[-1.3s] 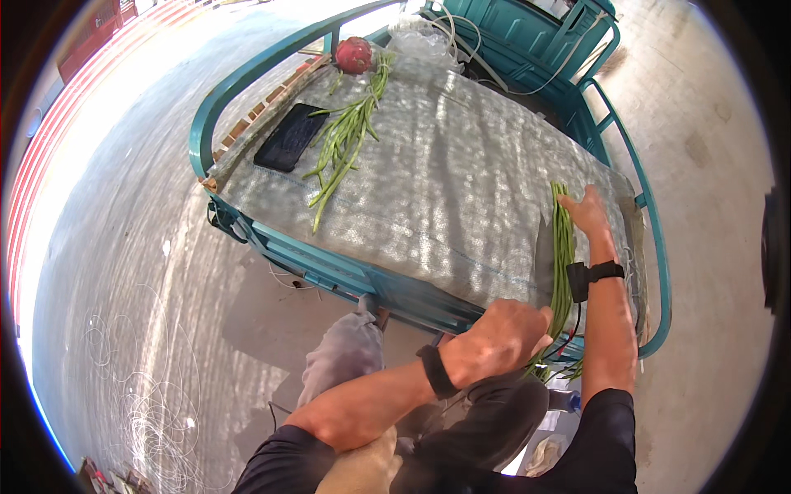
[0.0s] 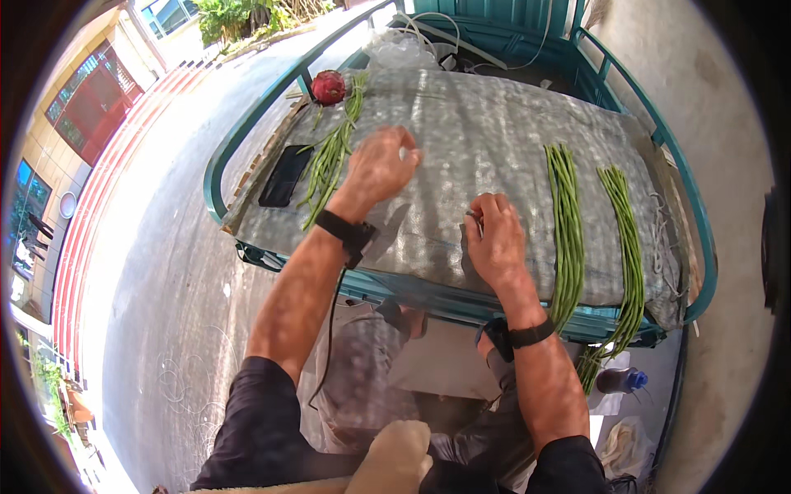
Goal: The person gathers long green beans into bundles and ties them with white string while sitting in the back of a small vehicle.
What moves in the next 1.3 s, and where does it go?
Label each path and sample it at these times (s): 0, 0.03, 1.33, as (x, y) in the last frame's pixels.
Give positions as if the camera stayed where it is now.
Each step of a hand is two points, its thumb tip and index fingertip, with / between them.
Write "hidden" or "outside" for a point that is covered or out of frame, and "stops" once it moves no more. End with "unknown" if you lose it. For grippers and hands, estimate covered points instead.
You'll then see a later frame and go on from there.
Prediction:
loose bunch of long green beans: (335, 146) (335, 146) (362, 116)
left hand: (425, 158)/(412, 148) (415, 147)/(401, 137) (376, 73)/(384, 75)

